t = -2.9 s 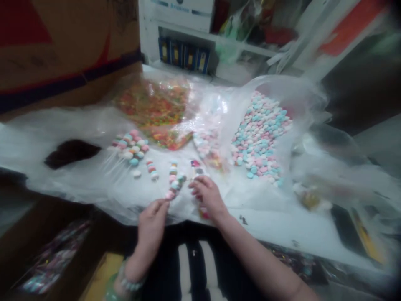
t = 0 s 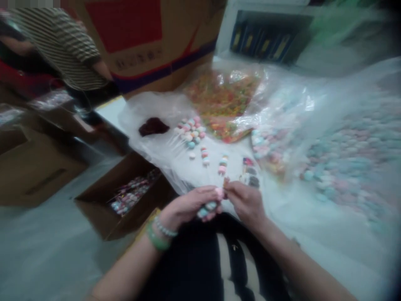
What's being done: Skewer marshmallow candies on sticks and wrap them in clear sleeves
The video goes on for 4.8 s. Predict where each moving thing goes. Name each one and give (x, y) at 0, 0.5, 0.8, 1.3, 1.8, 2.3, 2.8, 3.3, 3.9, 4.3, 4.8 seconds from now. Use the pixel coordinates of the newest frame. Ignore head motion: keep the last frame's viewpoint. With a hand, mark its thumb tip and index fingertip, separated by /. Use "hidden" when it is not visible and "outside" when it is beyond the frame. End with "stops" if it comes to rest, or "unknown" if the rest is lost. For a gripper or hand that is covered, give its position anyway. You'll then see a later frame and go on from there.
marshmallow candy skewer: (223, 166) (223, 166) (223, 166) (223, 166) (223, 166) (223, 166) (223, 166) (223, 162) (224, 167) (218, 173) (218, 178)
clear printed plastic sleeve: hidden hidden (254, 181) (261, 190) (230, 175) (211, 170) (194, 171) (192, 162) (190, 152) (202, 159) (205, 169)
right hand: (222, 193)/(226, 197) (218, 202)/(217, 205) (255, 189)/(266, 178) (282, 188)/(281, 187) (238, 192)/(240, 186) (221, 188)/(224, 190) (202, 182)/(208, 192) (216, 175)/(215, 178) (236, 183)/(235, 187) (236, 192)/(231, 196) (235, 195)/(229, 197)

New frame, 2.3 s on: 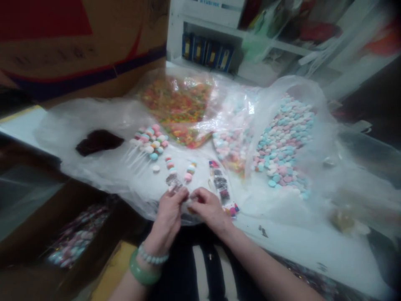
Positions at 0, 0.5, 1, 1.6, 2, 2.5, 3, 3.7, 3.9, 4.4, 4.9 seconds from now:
marshmallow candy skewer: (190, 172) (190, 172) (191, 171) (192, 177) (187, 186) (188, 190) (188, 190) (212, 171) (211, 174) (215, 176) (218, 172)
clear printed plastic sleeve: (177, 186) (158, 190) (155, 180) (153, 168) (165, 175) (170, 185) (179, 191) (185, 190) (188, 187) (195, 185) (189, 187)
left hand: (191, 189)/(185, 188) (162, 182)/(161, 188) unknown
right hand: (190, 203)/(194, 204) (170, 200)/(177, 210) (184, 187)/(184, 191) (205, 193)/(204, 197) (206, 203)/(202, 208) (206, 206)/(201, 210) (201, 202)/(196, 205) (209, 193)/(212, 194) (205, 197)/(209, 196) (209, 199)/(212, 201) (211, 192)/(210, 192)

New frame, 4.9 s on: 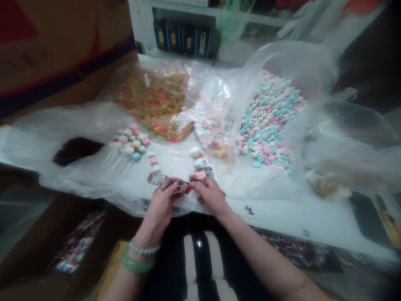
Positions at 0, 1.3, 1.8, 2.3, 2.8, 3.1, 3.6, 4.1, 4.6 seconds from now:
marshmallow candy skewer: (198, 163) (189, 165) (179, 179) (176, 185) (173, 189) (172, 190) stops
clear printed plastic sleeve: (168, 182) (175, 183) (149, 179) (146, 177) (149, 181) (152, 182) (149, 181) stops
left hand: (180, 182)/(179, 182) (180, 180)/(180, 185) (148, 178)/(149, 177) (143, 175)/(145, 174) (152, 178)/(153, 179) (154, 180)/(155, 181) (151, 177)/(153, 178) (152, 177)/(156, 181) (155, 178)/(157, 178)
right hand: (189, 183)/(190, 183) (186, 187)/(191, 189) (195, 190)/(189, 191) (199, 195)/(188, 193) (187, 200)/(186, 200) (187, 201)/(185, 202) (188, 201)/(183, 205) stops

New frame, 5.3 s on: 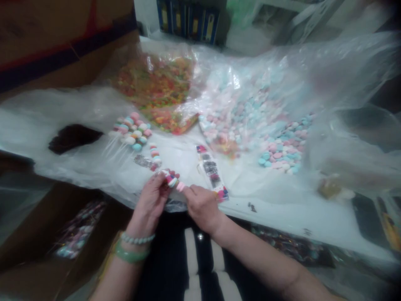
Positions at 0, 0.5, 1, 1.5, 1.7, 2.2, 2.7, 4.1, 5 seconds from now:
marshmallow candy skewer: (174, 181) (173, 182) (170, 181) (171, 182) (170, 182) (166, 184) (163, 186) (166, 185) (164, 191)
clear printed plastic sleeve: (155, 169) (152, 169) (150, 169) (147, 172) (148, 170) (145, 169) (145, 167) (144, 173) (144, 173)
left hand: (166, 172)/(168, 173) (162, 173)/(164, 174) (161, 174)/(162, 173) (158, 172)/(162, 174) (161, 172)/(167, 174) (156, 168)/(158, 168) (149, 165)/(157, 170) (150, 166)/(155, 171) (155, 168)/(156, 174)
right hand: (189, 194)/(181, 192) (190, 195)/(187, 201) (183, 195)/(180, 197) (186, 192)/(186, 193) (186, 194)/(180, 196) (186, 195)/(180, 199) (180, 203)/(179, 208) (183, 196)/(183, 199) (177, 205)/(175, 210)

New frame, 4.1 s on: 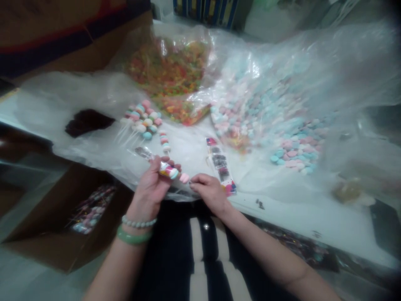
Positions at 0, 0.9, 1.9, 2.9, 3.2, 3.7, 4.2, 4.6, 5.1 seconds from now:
left hand: (159, 153)/(164, 159) (165, 156)/(165, 162) (165, 154)/(169, 158) (172, 159)/(175, 161) (179, 161)/(179, 165) (168, 158)/(168, 157) (158, 155)/(165, 161) (163, 158)/(173, 164) (161, 151)/(168, 155)
right hand: (191, 186)/(191, 188) (185, 194)/(183, 198) (192, 186)/(187, 189) (195, 181)/(194, 181) (191, 184)/(190, 185) (188, 185)/(185, 189) (190, 182)/(192, 184) (192, 182)/(191, 186) (188, 183)/(189, 186)

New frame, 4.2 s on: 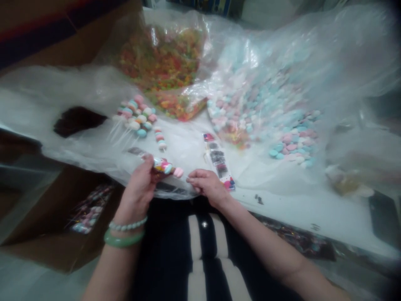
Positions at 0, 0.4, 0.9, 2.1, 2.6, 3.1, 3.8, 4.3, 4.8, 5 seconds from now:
marshmallow candy skewer: (169, 168) (169, 168) (168, 165) (183, 172) (182, 168) (174, 168) (168, 163) (168, 164) (171, 163) (172, 165)
clear printed plastic sleeve: (148, 159) (149, 158) (152, 152) (168, 161) (172, 161) (160, 160) (154, 149) (155, 152) (159, 153) (162, 153)
left hand: (153, 154)/(160, 159) (158, 157)/(168, 163) (155, 149)/(163, 153) (174, 159)/(182, 164) (183, 163)/(187, 166) (169, 161)/(172, 158) (163, 153)/(163, 154) (155, 149)/(170, 157) (167, 151)/(172, 155) (172, 155)/(174, 159)
right hand: (187, 180)/(189, 183) (189, 180)/(188, 185) (185, 181)/(185, 185) (184, 178)/(179, 171) (187, 173)/(187, 176) (193, 183)/(192, 185) (189, 181)/(186, 188) (181, 180)/(181, 183) stops

